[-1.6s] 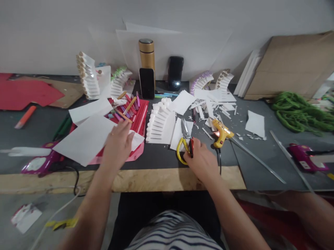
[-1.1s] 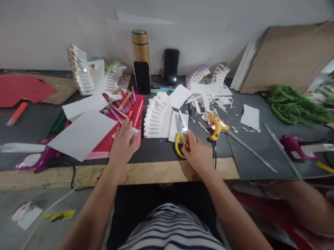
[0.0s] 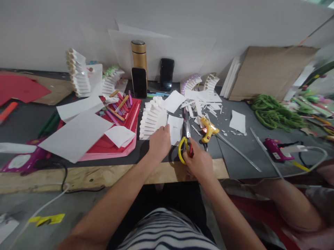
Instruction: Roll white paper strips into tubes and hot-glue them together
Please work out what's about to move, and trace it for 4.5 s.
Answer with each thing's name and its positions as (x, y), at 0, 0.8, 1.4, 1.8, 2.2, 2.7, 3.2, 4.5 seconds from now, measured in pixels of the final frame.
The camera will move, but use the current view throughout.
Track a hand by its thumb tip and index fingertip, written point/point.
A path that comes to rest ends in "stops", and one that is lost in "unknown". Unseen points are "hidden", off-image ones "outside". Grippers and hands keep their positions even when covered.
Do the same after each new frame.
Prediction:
scissors with red and yellow handles: (186, 140) (179, 143) (182, 127) (171, 112) (165, 113) (160, 110) (161, 113) (168, 119)
white paper strip: (175, 129) (156, 104) (169, 129) (168, 126) (164, 127) (162, 127) (162, 129) (167, 133)
left hand: (168, 135)/(170, 127) (154, 109)/(157, 104) (175, 131)/(175, 131) (163, 118)/(164, 121) (156, 115)/(156, 116) (151, 113)/(152, 114) (153, 114)/(154, 116) (162, 118)/(160, 121)
right hand: (188, 151)/(190, 139) (183, 154)/(179, 142) (182, 139)/(185, 126) (184, 145)/(178, 135) (172, 142)/(176, 130) (163, 139)/(163, 125) (164, 129)/(167, 117) (203, 121)/(198, 119)

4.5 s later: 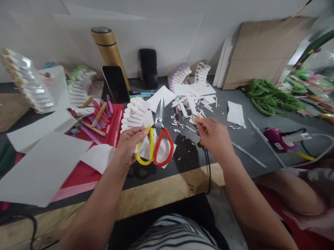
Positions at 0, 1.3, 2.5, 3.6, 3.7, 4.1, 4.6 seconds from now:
scissors with red and yellow handles: (157, 133) (155, 130) (181, 141) (178, 140) stops
white paper strip: (158, 151) (157, 150) (170, 163) (168, 126) (170, 122) (170, 131) (162, 127)
left hand: (150, 132)/(148, 134) (147, 133)/(146, 132) (174, 148)/(173, 154) (159, 128)/(156, 117) (157, 130)/(157, 120) (160, 133)/(165, 121) (158, 128)/(155, 124)
right hand: (199, 125)/(193, 122) (169, 152)/(171, 134) (183, 137)/(180, 138) (182, 113)/(180, 104) (185, 111)/(183, 105) (184, 115)/(180, 113) (191, 103)/(177, 112)

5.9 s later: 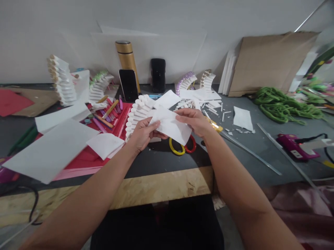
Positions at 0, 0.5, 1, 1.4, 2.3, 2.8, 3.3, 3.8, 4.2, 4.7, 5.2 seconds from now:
white paper strip: (171, 125) (176, 129) (178, 130) (177, 130) (178, 128) (178, 130) (178, 129) (179, 131) (179, 131) (176, 129) (176, 132)
right hand: (177, 119)/(173, 115) (179, 119)/(176, 117) (180, 118)/(178, 119) (181, 117)/(179, 118) (176, 121)/(177, 116) (176, 121)/(178, 119) (177, 123)/(174, 118) (183, 124)/(178, 122) (182, 126)/(177, 124) (191, 104)/(184, 105) (171, 126)/(172, 126)

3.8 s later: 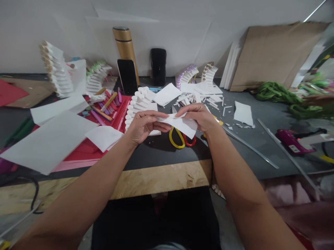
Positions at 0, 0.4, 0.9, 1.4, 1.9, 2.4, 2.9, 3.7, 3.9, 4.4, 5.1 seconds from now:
white paper strip: (180, 124) (179, 124) (176, 122) (176, 125) (177, 125) (178, 126) (180, 117) (178, 129) (178, 128) (181, 133) (184, 134)
left hand: (160, 119)/(167, 117) (166, 116)/(168, 114) (166, 116)/(165, 115) (167, 117)/(168, 116) (159, 118)/(167, 112) (163, 112)/(166, 115) (160, 111)/(161, 113) (165, 118)/(166, 118) (163, 109)/(162, 122) (165, 121)/(161, 129) (165, 122)/(165, 130)
right hand: (183, 117)/(179, 115) (182, 119)/(178, 117) (192, 96)/(185, 98) (171, 119)/(172, 119) (173, 118)/(167, 115) (171, 119)/(164, 119) (195, 100)/(188, 106) (164, 121)/(168, 127) (165, 119)/(169, 126) (165, 124)/(169, 130) (170, 123)/(172, 129)

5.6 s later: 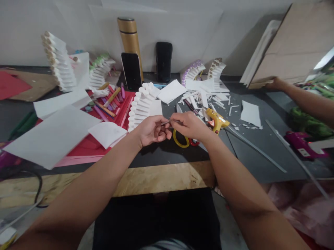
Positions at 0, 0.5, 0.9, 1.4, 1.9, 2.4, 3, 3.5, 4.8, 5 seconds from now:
white paper strip: (182, 127) (187, 133) (180, 125) (179, 126) (187, 136) (183, 127) (186, 127) (185, 135) (181, 136) (179, 135)
left hand: (167, 121)/(165, 127) (169, 125)/(167, 129) (167, 117)/(168, 127) (166, 120)/(166, 123) (169, 118)/(166, 126) (167, 117)/(167, 123) (168, 117)/(168, 123) (168, 116)/(165, 125) (165, 118)/(166, 113) (165, 119)/(166, 109)
right hand: (173, 123)/(176, 129) (174, 122)/(178, 127) (173, 120)/(174, 126) (171, 120)/(174, 126) (172, 118)/(176, 127) (171, 110)/(175, 119) (172, 111)/(177, 117) (173, 116)/(175, 119) (172, 114)/(172, 119) (170, 112)/(170, 119)

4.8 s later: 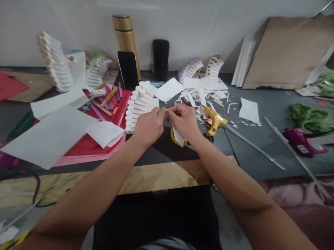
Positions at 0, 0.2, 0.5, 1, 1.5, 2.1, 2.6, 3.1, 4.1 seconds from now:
left hand: (162, 117)/(163, 111) (162, 117)/(163, 107) (164, 117)/(166, 108) (166, 112)/(171, 109) (166, 114)/(169, 112) (165, 112)/(167, 113) (167, 112)/(171, 111) (164, 110)/(167, 110) (165, 111)/(167, 112)
right hand: (169, 112)/(169, 117) (167, 111)/(167, 118) (168, 112)/(169, 117) (169, 112)/(170, 116) (170, 109)/(170, 115) (165, 113)/(171, 115) (166, 111)/(173, 114) (170, 104)/(170, 111) (165, 113)/(170, 115)

